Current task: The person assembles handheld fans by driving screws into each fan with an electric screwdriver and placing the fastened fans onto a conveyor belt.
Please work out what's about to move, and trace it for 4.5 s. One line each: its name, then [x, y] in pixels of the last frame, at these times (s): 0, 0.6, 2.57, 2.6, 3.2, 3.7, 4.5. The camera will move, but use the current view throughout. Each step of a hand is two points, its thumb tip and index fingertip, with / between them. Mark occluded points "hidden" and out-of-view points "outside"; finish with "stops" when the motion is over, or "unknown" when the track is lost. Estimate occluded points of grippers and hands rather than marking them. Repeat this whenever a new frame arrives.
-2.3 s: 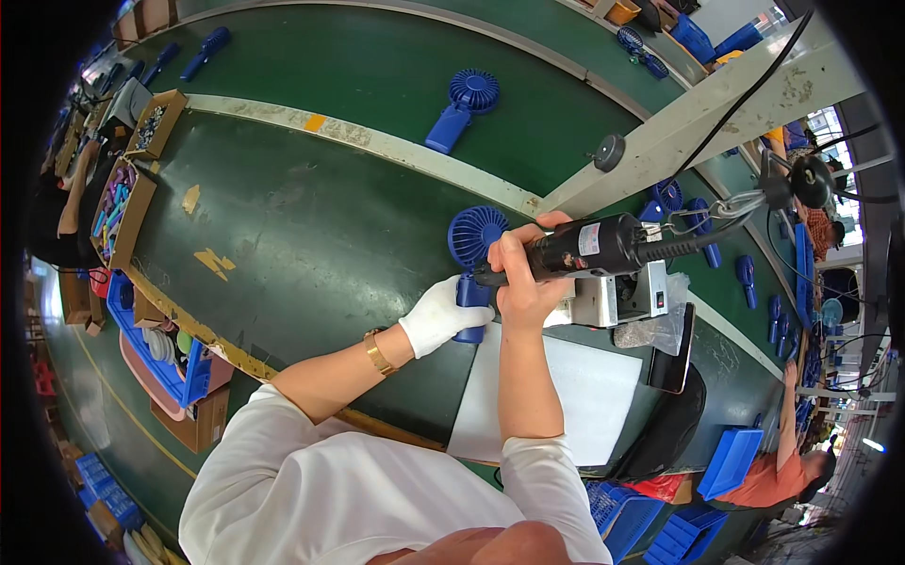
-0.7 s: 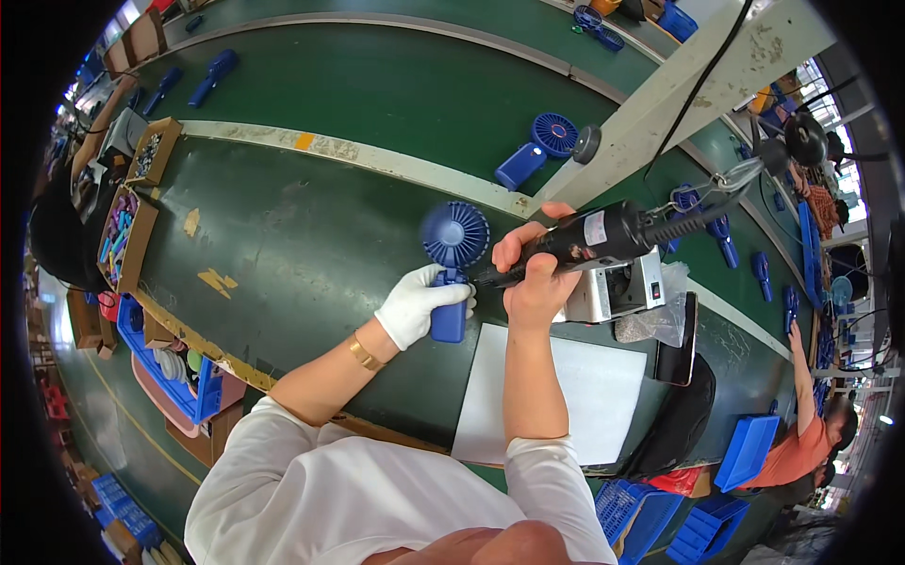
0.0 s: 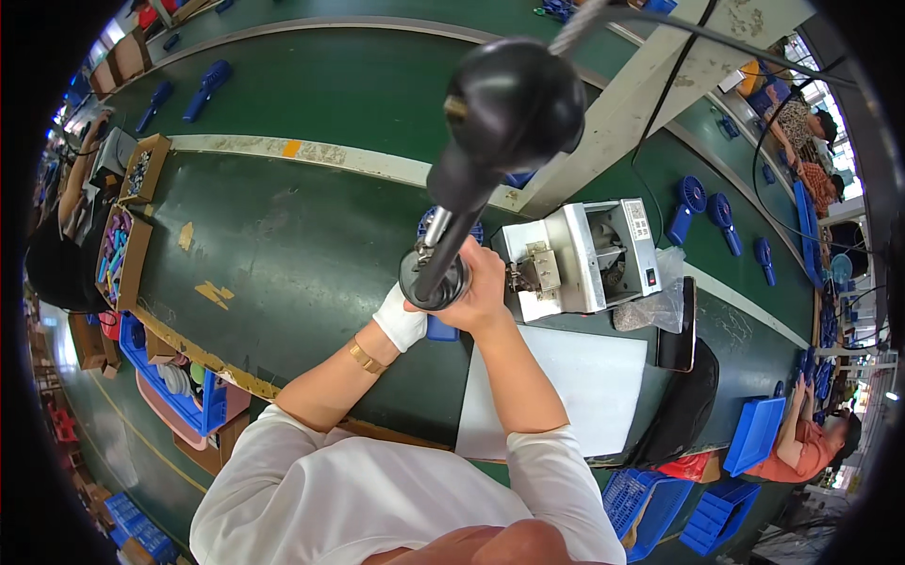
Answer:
black electric screwdriver: [436, 275] [601, 248] [530, 243] [530, 242] [587, 253] [583, 247] [575, 236]
blue handheld fan: [447, 243] [457, 262] [466, 257] [465, 256] [451, 121] stops
blue handheld fan: [208, 88] [208, 88] [208, 88] [208, 88] [208, 88] [256, 78] [404, 257]
left hand: [433, 264]/[446, 254] [468, 298]/[465, 281] [482, 305]/[470, 290] [481, 304]/[469, 290] [407, 132]/[371, 99] [268, 94]/[255, 93] [458, 286]/[458, 276]
right hand: [389, 310]/[425, 234] [541, 241]/[575, 205] [486, 262]/[499, 216] [485, 260]/[499, 216] [532, 252]/[573, 210] unknown

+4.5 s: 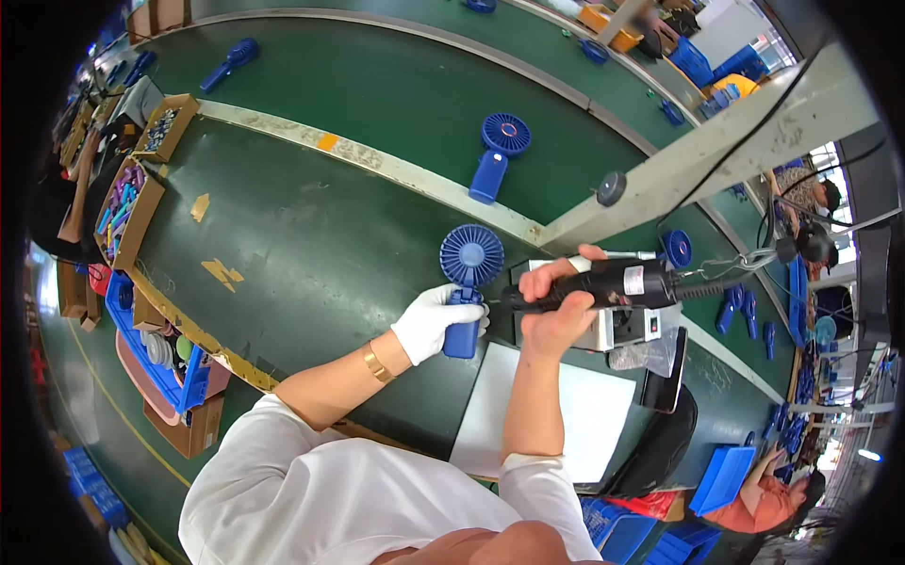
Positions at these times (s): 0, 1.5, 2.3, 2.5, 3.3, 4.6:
black electric screwdriver: [605, 285] [615, 284] [563, 298] [560, 293] [621, 315] [602, 281]
blue handheld fan: [468, 282] [483, 288] [472, 290] [470, 288] [583, 174] [583, 174]
blue handheld fan: [232, 62] [232, 62] [232, 62] [232, 62] [232, 62] [487, 290]
left hand: [478, 311]/[478, 300] [490, 334]/[488, 309] [493, 332]/[489, 320] [493, 331]/[487, 319] [311, 84]/[288, 69] [488, 314]/[487, 306]
right hand: [585, 303]/[584, 245] [558, 274]/[592, 250] [525, 310]/[537, 258] [521, 308]/[535, 258] [575, 305]/[611, 277] [575, 291]/[579, 246]

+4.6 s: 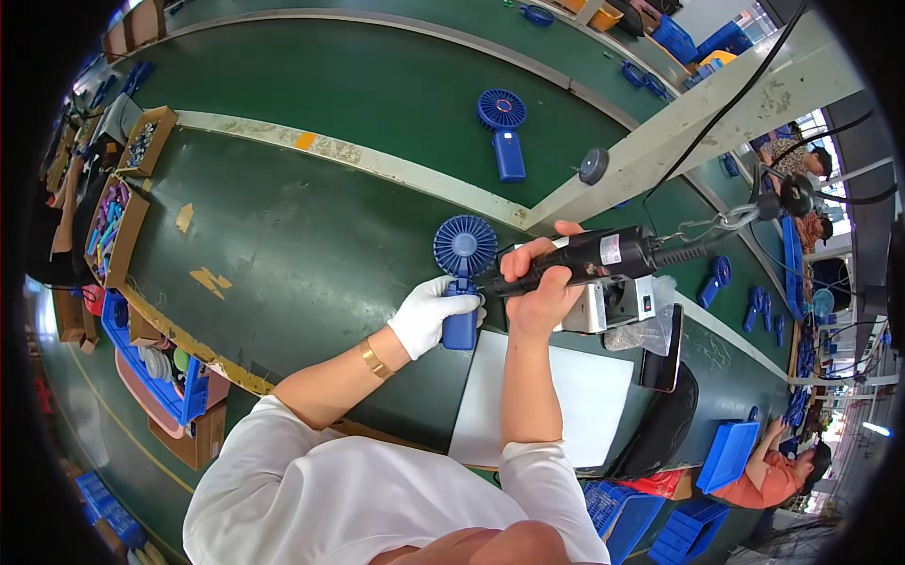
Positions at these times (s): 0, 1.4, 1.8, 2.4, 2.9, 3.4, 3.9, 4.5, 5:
black electric screwdriver: [587, 258] [595, 286] [594, 264] [559, 265] [551, 266] [650, 301] [655, 271] [679, 299] [682, 301]
blue handheld fan: [462, 274] [470, 272] [467, 268] [464, 270] [467, 272] [578, 142] stops
left hand: [475, 300]/[474, 292] [469, 302]/[469, 287] [483, 318]/[475, 296] [484, 321]/[478, 305] [488, 316]/[481, 301] [495, 282]/[491, 278] [502, 307]/[504, 288] [480, 295]/[476, 290] [462, 276]/[467, 274]
right hand: [558, 270]/[561, 224] [526, 273]/[565, 242] [541, 270]/[561, 233] [521, 285]/[531, 231] [509, 273]/[523, 231] [616, 296]/[631, 254] [626, 255]/[631, 237] [648, 292]/[649, 256] [659, 299]/[654, 255]

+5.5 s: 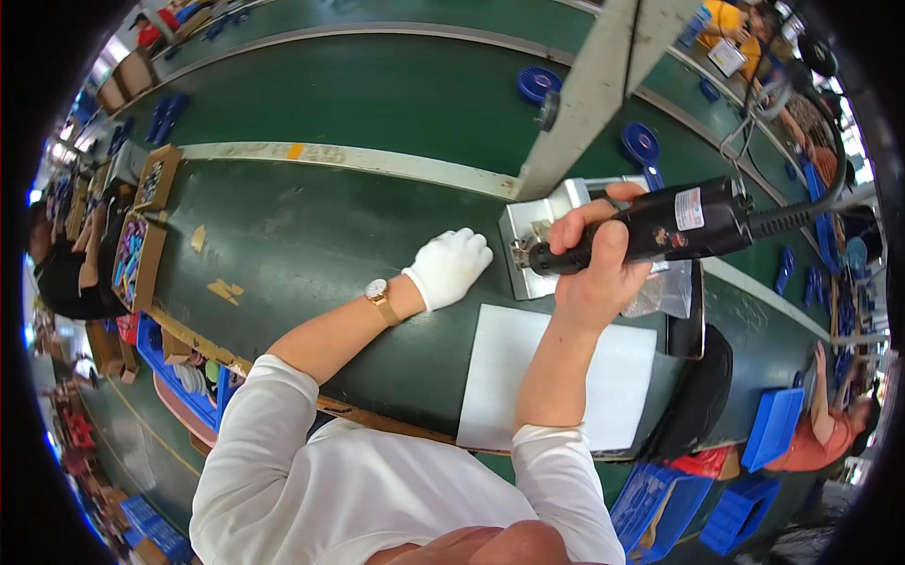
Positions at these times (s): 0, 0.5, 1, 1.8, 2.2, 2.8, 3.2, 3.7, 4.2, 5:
black electric screwdriver: [653, 227] [544, 184] [559, 198] [568, 201] [572, 195] [569, 186] [568, 185] [565, 180] stops
left hand: [474, 266]/[473, 265] [324, 206]/[320, 205] [254, 221]/[254, 209] [231, 223]/[228, 214] [141, 244]/[140, 236] [133, 261]/[126, 249] [121, 257]/[122, 244] [107, 280]/[121, 257] [105, 311]/[123, 285] [101, 309]/[117, 282]
right hand: [601, 223]/[612, 189] [495, 191]/[512, 169] [523, 198]/[544, 165] [585, 200]/[627, 161] [601, 191]/[632, 164] [591, 186]/[623, 161] [594, 188]/[626, 163] [580, 185]/[610, 159] [576, 185]/[605, 158] [574, 185]/[597, 161]

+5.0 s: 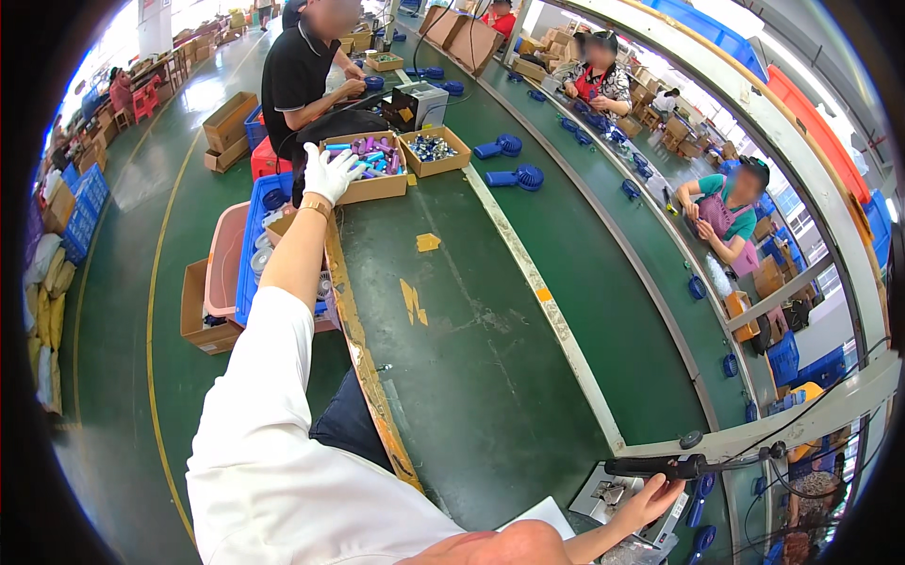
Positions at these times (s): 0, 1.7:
left hand: [308, 142]/[331, 149] [317, 313]/[310, 317]

